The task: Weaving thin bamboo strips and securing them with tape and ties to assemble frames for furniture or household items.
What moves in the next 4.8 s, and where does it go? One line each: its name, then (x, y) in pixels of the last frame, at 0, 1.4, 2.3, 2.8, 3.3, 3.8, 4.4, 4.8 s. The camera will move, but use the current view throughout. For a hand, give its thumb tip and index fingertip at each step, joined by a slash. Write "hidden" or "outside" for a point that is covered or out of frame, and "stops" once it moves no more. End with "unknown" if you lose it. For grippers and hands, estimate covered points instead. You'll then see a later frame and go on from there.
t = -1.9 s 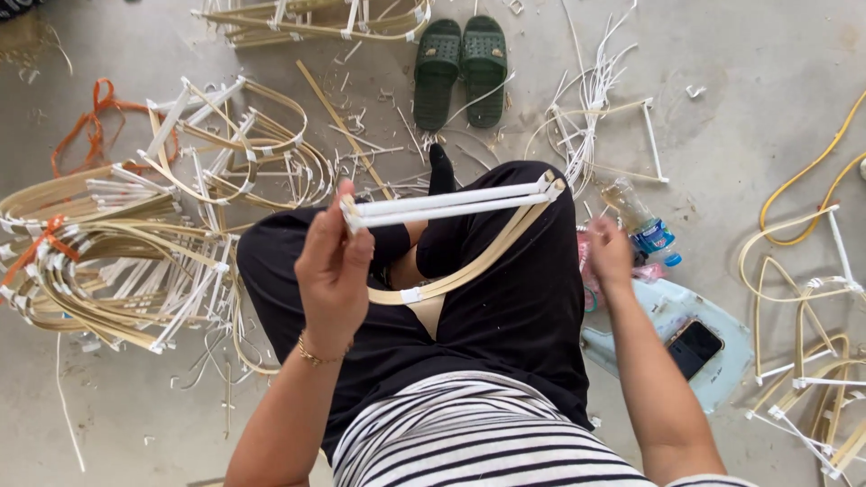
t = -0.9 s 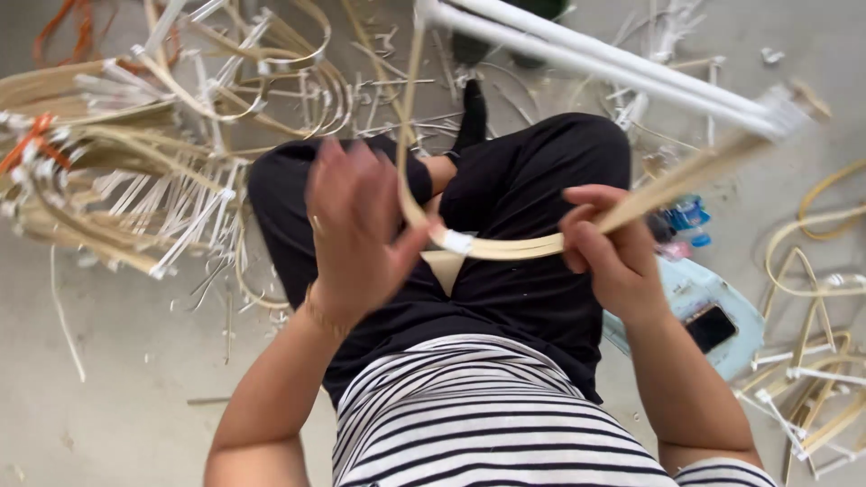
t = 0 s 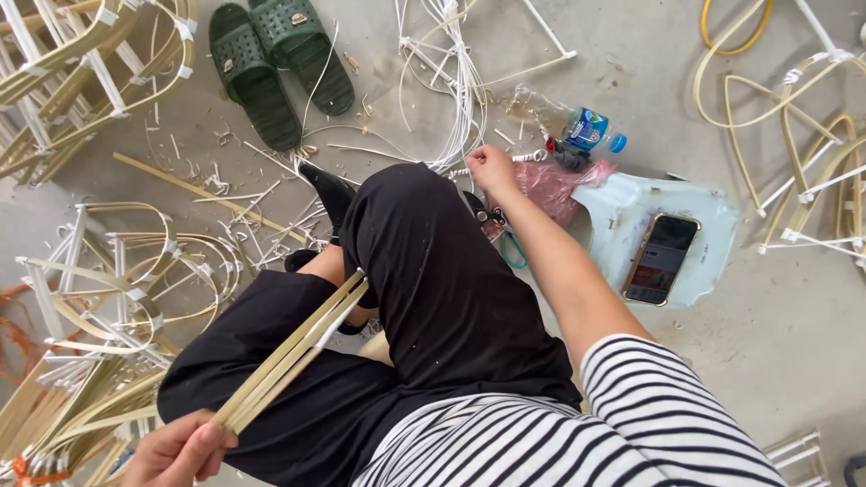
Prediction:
U-shaped bamboo frame with white crossbars: (291, 354) (263, 355) (263, 355) (263, 355) (263, 355) (263, 355) (263, 355) (310, 353)
green-handled scissors: (510, 246) (532, 222) (525, 220) (550, 238) (449, 341) (486, 200) (497, 266) hidden
white binding strip: hidden (139, 180) (246, 305) (307, 313) (294, 330) (299, 294) (187, 381) (588, 90)
pink plastic bag: (552, 187) (552, 187) (552, 187) (521, 202) (458, 219) (458, 219) (458, 219) hidden
left hand: (206, 427)/(218, 441) (166, 407)/(178, 392) (305, 336)/(310, 328) (353, 315)/(359, 313) (358, 313)/(369, 311) (360, 320)/(362, 315) outside (243, 391)/(264, 392)
right hand: (467, 159)/(470, 158) (519, 229)/(528, 228) (513, 252)/(512, 201) (555, 241)/(555, 213) (439, 352)/(432, 304) (500, 210)/(497, 159) (451, 152)/(455, 152) (584, 42)/(584, 53)

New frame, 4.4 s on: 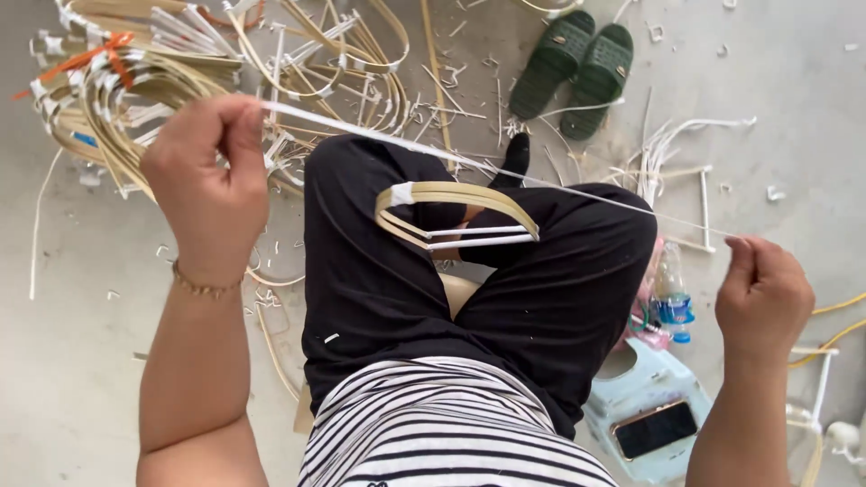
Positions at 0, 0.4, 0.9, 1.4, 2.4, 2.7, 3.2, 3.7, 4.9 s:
U-shaped bamboo frame with white crossbars: (456, 214) (468, 238) (469, 249) (457, 241) (459, 242) (470, 247) (488, 256) (466, 244) (477, 243)
white binding strip: (467, 162) (820, 304) (592, 308) (535, 300) (446, 246) (464, 276) (505, 207) (457, 192) (457, 211)
left hand: (262, 104)/(257, 112) (444, 208)/(436, 224) (447, 233)/(444, 254) (446, 250)/(451, 219) (447, 240)/(450, 223) (449, 246)/(452, 229) (451, 271)/(455, 244) (448, 254)/(453, 233) (449, 255)/(459, 230)
right hand: (736, 245)/(729, 247) (854, 281)/(852, 285) (464, 280)/(465, 284) (459, 254)/(462, 260) (478, 256)/(463, 253) (447, 294)/(460, 279) (445, 224)/(464, 233) (489, 257)/(482, 252) (502, 232)/(511, 231)

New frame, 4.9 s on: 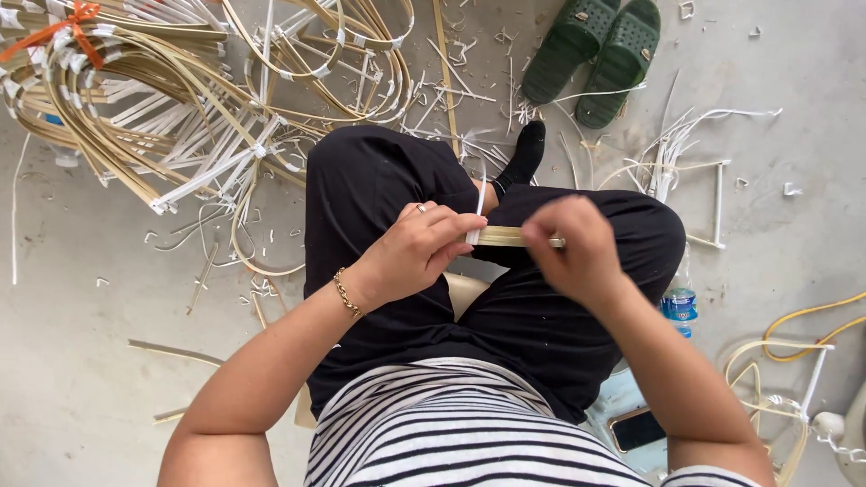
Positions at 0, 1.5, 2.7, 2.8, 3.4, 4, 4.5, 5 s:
U-shaped bamboo frame with white crossbars: (494, 237) (504, 240) (535, 183) (543, 187) (533, 189) (532, 184) (559, 194) (522, 240)
white binding strip: (480, 203) (550, 170) (633, 223) (526, 209) (616, 197) (619, 228) (544, 174) (664, 185)
left hand: (468, 249)/(482, 224) (480, 228)/(503, 188) (458, 228)/(483, 229) (462, 227)/(488, 230) (457, 220)/(486, 234) (455, 215)/(484, 231) (464, 204)/(491, 219) (479, 197)/(519, 207)
right hand: (524, 229)/(534, 228) (573, 145)/(570, 153) (526, 202)/(537, 187) (519, 202)/(533, 184) (489, 220)/(495, 197) (483, 230)/(490, 213) (477, 247)/(485, 236) (493, 256)/(512, 221)

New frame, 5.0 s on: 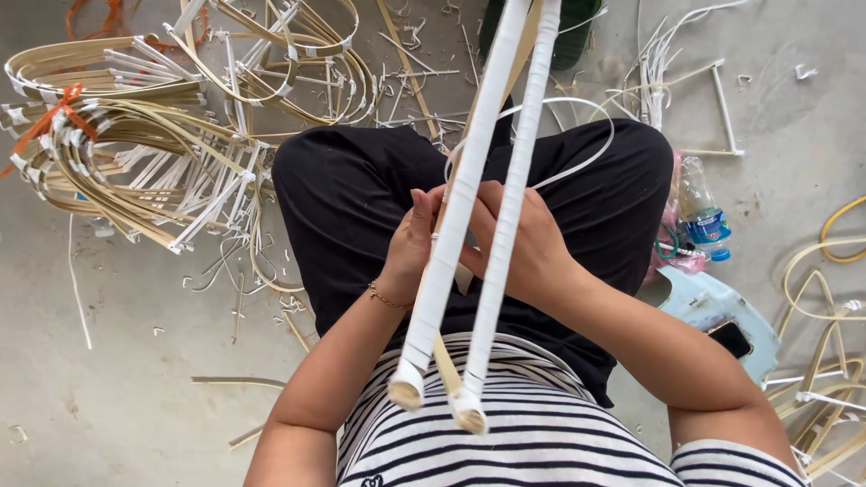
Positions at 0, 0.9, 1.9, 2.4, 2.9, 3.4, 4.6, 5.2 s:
U-shaped bamboo frame with white crossbars: (480, 216) (364, 135) (408, 131) (528, 112) (523, 116) (540, 86) (459, 105) (448, 127)
green-handled scissors: (671, 248) (671, 248) (671, 248) (663, 249) (653, 276) (647, 319) hidden (641, 312)
white binding strip: (589, 115) (488, 316) (520, 269) (617, 204) (662, 216) (669, 227) hidden hidden
white binding strip: hidden hidden hidden hidden hidden hidden (576, 179) (594, 152)
pink plastic bag: (670, 237) (670, 237) (670, 237) (670, 237) (676, 247) (680, 281) stops
left hand: (416, 189)/(474, 184) (404, 158)/(423, 153) (484, 173)/(497, 166) (563, 149)/(575, 150) (625, 176)/(632, 176) (638, 185)/(644, 191) (403, 120)/(394, 122) (484, 191)/(491, 159)
right hand: (446, 242)/(450, 203) (538, 314)/(534, 320) (572, 304)/(557, 311) (639, 252)/(651, 238) (648, 284)/(666, 277) (629, 313)/(644, 278) (585, 187)/(580, 177) (599, 153)/(586, 161)

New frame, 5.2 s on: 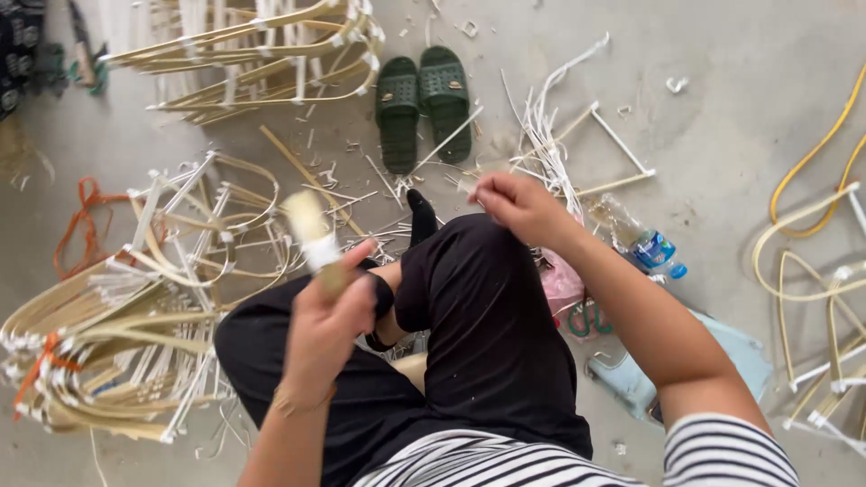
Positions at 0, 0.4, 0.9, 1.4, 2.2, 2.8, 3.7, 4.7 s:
U-shaped bamboo frame with white crossbars: (314, 241) (330, 258) (273, 294) (369, 315) (370, 325) (368, 327) (362, 332) (386, 328)
white binding strip: (476, 198) (440, 293) (449, 270) (466, 260) (430, 247) (449, 256) (436, 376) (375, 274)
left hand: (366, 283)/(370, 249) (402, 294)/(409, 292) (313, 323)/(323, 299) (317, 318)/(337, 314) (330, 314)/(337, 325) (336, 315)/(343, 333) (355, 344)/(351, 321) (362, 346)/(356, 327)
right hand: (480, 197)/(474, 206) (456, 299)/(453, 293) (586, 218)/(592, 215) (466, 265)/(456, 260) (419, 285)/(419, 274) (414, 281)/(403, 279) (375, 339)/(371, 349) (388, 296)/(401, 300)

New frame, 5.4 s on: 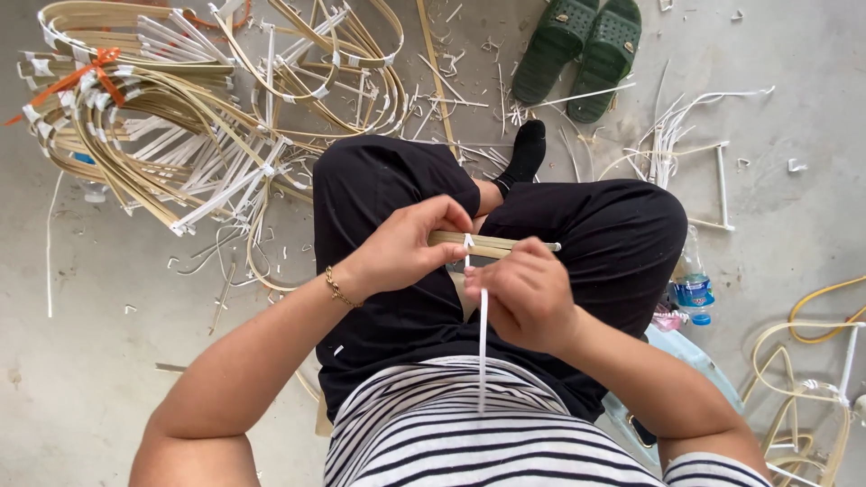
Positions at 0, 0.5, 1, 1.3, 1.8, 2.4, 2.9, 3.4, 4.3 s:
U-shaped bamboo frame with white crossbars: (487, 249) (494, 251) (498, 250) (472, 250) (478, 245) (497, 249) (495, 188) (457, 135) (522, 172)
white binding strip: (483, 318) (465, 190) (452, 289) (508, 181) (458, 244) (505, 143) (444, 81) (510, 209) (486, 179)
left hand: (465, 250)/(465, 230) (461, 269)/(472, 242) (462, 254)/(465, 233) (455, 268)/(464, 248) (457, 254)/(463, 234) (468, 270)/(474, 241) (402, 136)/(415, 116) (428, 208)/(443, 207) (444, 215)/(463, 225)
right hand: (471, 288)/(476, 281) (462, 217)/(473, 234) (463, 290)/(462, 284) (480, 221)/(486, 228) (493, 231)/(493, 228) (482, 191)/(484, 207) (710, 119)/(686, 114) (559, 221)/(543, 234) (470, 200)/(476, 194)

